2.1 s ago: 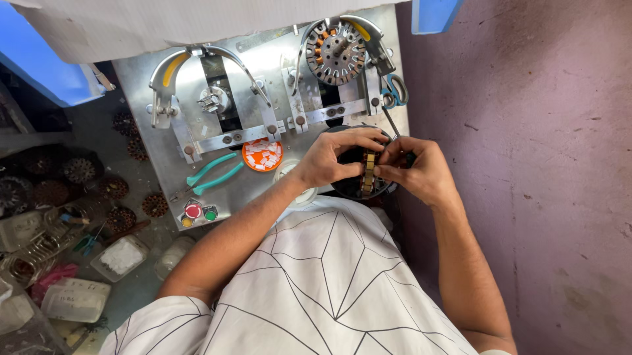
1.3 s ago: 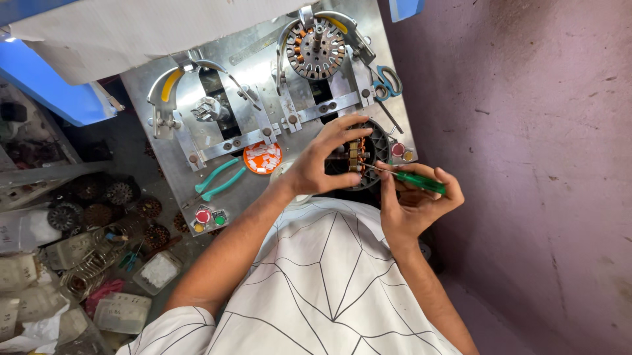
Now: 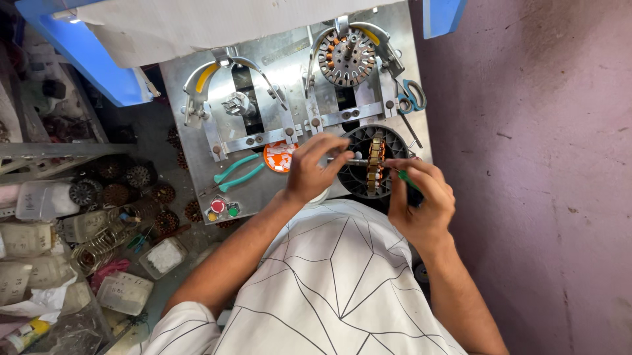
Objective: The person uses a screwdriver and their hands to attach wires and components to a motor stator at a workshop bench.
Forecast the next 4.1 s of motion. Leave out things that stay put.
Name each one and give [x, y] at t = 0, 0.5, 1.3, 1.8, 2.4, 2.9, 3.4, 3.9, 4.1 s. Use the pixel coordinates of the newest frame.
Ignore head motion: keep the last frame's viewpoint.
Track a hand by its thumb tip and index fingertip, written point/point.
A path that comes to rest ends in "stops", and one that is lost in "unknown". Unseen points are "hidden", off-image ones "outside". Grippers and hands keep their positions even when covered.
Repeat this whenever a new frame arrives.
green-handled screwdriver: [403, 176] [362, 258] [372, 198] [389, 217] [389, 211] [396, 209] [397, 218] [396, 217] [392, 214]
small white insulation piece: hidden hidden [335, 193] [357, 192] [363, 190] stops
left hand: [349, 155]/[346, 142] [312, 184]/[313, 180] [334, 186]/[334, 175] [352, 191]/[355, 185] [357, 190]/[360, 186] [361, 189]/[366, 185] [366, 196]/[366, 191] [361, 196]/[363, 188] [361, 193]/[361, 187]
right hand: [396, 171]/[408, 168] [340, 279]/[361, 243] [341, 192]/[345, 179] [359, 198]/[364, 191] [365, 193]/[371, 187] [368, 196]/[375, 191] [374, 195]/[379, 191] [371, 199]/[374, 193] [370, 196]/[375, 189]

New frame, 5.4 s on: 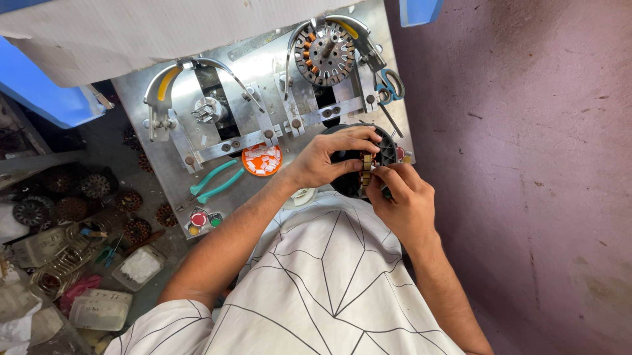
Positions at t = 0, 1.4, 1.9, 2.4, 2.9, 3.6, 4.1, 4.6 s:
green-handled screwdriver: [388, 194] [437, 166] [435, 193] [430, 189] [421, 180] [443, 185] [424, 159] [432, 143]
copper-wound motor stator with shaft: [367, 168] [361, 166] [413, 158] [418, 148] [413, 149] [397, 164] [395, 165] [392, 170]
left hand: [363, 168]/[376, 150] [378, 197]/[381, 122] [408, 184]/[412, 116] [406, 179]/[409, 106] [398, 180]/[407, 112] [376, 170]/[392, 125] [376, 163]/[393, 136] [378, 165]/[391, 142]
right hand: [374, 176]/[376, 169] [447, 163]/[467, 157] [420, 177]/[460, 199] [417, 174]/[444, 198] [410, 174]/[440, 193] [421, 177]/[472, 181] [409, 164]/[445, 150] [415, 151]/[448, 119]

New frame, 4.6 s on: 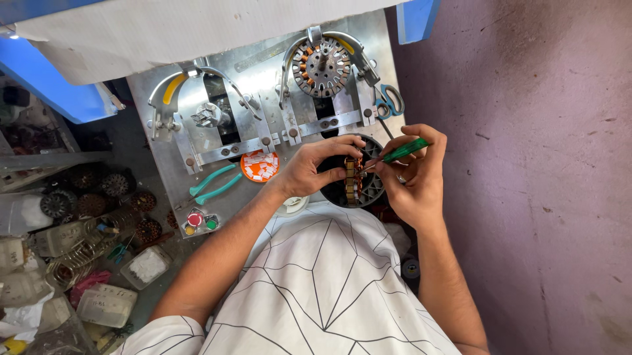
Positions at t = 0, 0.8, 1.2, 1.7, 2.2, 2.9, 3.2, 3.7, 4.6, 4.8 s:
green-handled screwdriver: [396, 155] [447, 167] [446, 155] [420, 165] [386, 180] [384, 187] [386, 187] [385, 188] [401, 194] [402, 193]
copper-wound motor stator with shaft: [353, 177] [355, 151] stops
small white insulation piece: hidden hidden hidden [291, 171] [353, 166] [350, 170] [352, 172] [358, 172] [368, 180] [374, 171]
left hand: [348, 176]/[360, 154] [298, 185]/[303, 181] [294, 184]/[296, 181] [291, 180]/[292, 169] [346, 168]/[349, 163] [343, 171]/[345, 165] [345, 170]/[347, 166] [353, 177]/[357, 173] [359, 180]/[359, 173] [355, 179]/[359, 156]
right hand: [383, 163]/[409, 132] [437, 158]/[465, 138] [432, 151]/[449, 129] [403, 160]/[391, 152] [360, 171]/[360, 165] [356, 176]/[356, 168] [355, 180]/[361, 168] [363, 175]/[366, 168] [373, 184]/[374, 173] [378, 177]/[383, 169]

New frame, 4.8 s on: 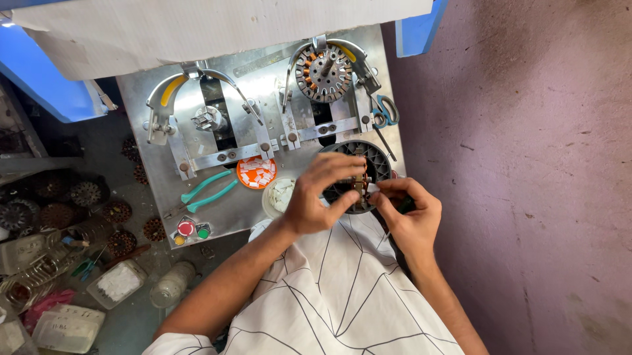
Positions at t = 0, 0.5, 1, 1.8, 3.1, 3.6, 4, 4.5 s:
green-handled screwdriver: [399, 209] [389, 214] [393, 199] [392, 193] [396, 196] [410, 170] [413, 206] [445, 192]
copper-wound motor stator with shaft: [360, 181] [360, 192] [357, 194] [344, 194] [361, 186] [357, 192] [353, 181] [353, 181]
left hand: [356, 197]/[361, 176] [352, 195]/[367, 172] [356, 192]/[366, 176] [342, 181]/[360, 157] [349, 187]/[361, 161] [353, 188]/[365, 166] [325, 174]/[317, 165] [290, 191]/[294, 187]
right hand: [376, 193]/[380, 185] [371, 194]/[374, 190] [369, 198]/[370, 190] [372, 195]/[374, 173] [377, 189]/[396, 186] [389, 175]/[421, 150] [397, 197]/[431, 201] [422, 184]/[472, 178]

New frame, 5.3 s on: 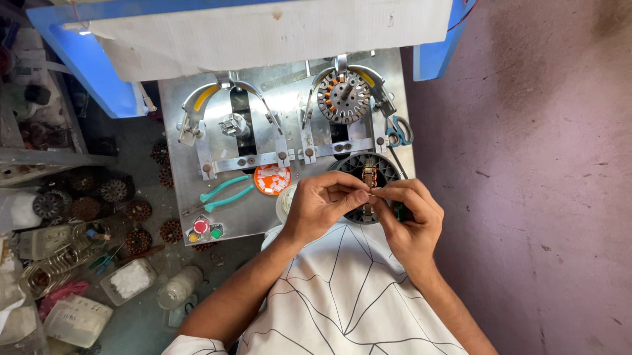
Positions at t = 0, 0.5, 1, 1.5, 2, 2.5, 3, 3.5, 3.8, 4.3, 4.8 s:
green-handled screwdriver: [399, 211] [403, 217] [401, 217] [414, 213] [406, 224] [413, 224] [418, 222] [403, 230] [396, 225] [419, 197] [414, 195]
copper-wound motor stator with shaft: [369, 184] [369, 184] [369, 184] [369, 184] [369, 184] [369, 184] [381, 193] [376, 199] [373, 201] [360, 205] [356, 197]
small white insulation piece: [370, 193] [375, 194] [377, 193] [385, 195] [380, 201] [384, 200] [387, 200] [380, 201] [376, 203] hidden hidden
left hand: [366, 194]/[367, 184] [371, 196]/[375, 187] [371, 195]/[371, 188] [376, 198]/[381, 194] [376, 198]/[376, 193] [379, 203]/[377, 195] [365, 202]/[373, 174] [365, 206]/[379, 184] [367, 202]/[379, 185] [366, 206]/[380, 181] [373, 230]/[381, 164]
right hand: [371, 197]/[377, 191] [379, 200]/[382, 192] [380, 197]/[381, 191] [386, 195]/[391, 190] [386, 200]/[389, 197] [389, 201]/[389, 198] [391, 205]/[396, 198] [384, 207]/[387, 203] [383, 207]/[383, 202] [385, 202]/[387, 194] [401, 201]/[407, 174]

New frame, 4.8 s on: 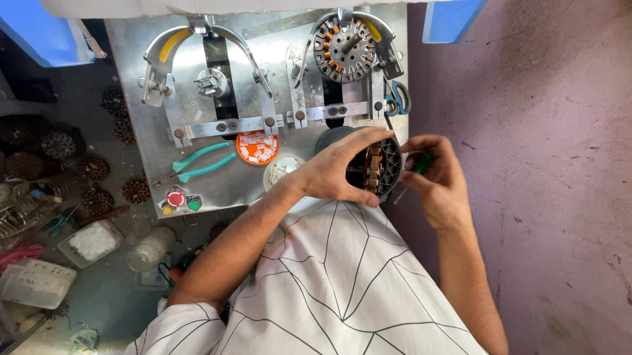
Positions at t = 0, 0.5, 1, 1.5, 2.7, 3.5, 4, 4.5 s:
green-handled screwdriver: [418, 169] [441, 189] [416, 185] [438, 152] [513, 211] [416, 179] [420, 197] [424, 192]
copper-wound motor stator with shaft: [373, 168] [385, 167] [385, 166] [387, 168] [408, 145] stops
left hand: [373, 203]/[388, 133] [369, 183]/[393, 141] [367, 166]/[384, 140] [372, 164]/[388, 143] [308, 172]/[309, 172] [375, 167]/[372, 131] [379, 170]/[381, 163] [382, 164]/[383, 162]
right hand: [404, 174]/[413, 146] [419, 179]/[472, 177] [396, 171]/[434, 180] [410, 153]/[458, 132] [478, 195]/[531, 157] [381, 178]/[384, 169] [390, 178]/[395, 170] [390, 176]/[397, 164]

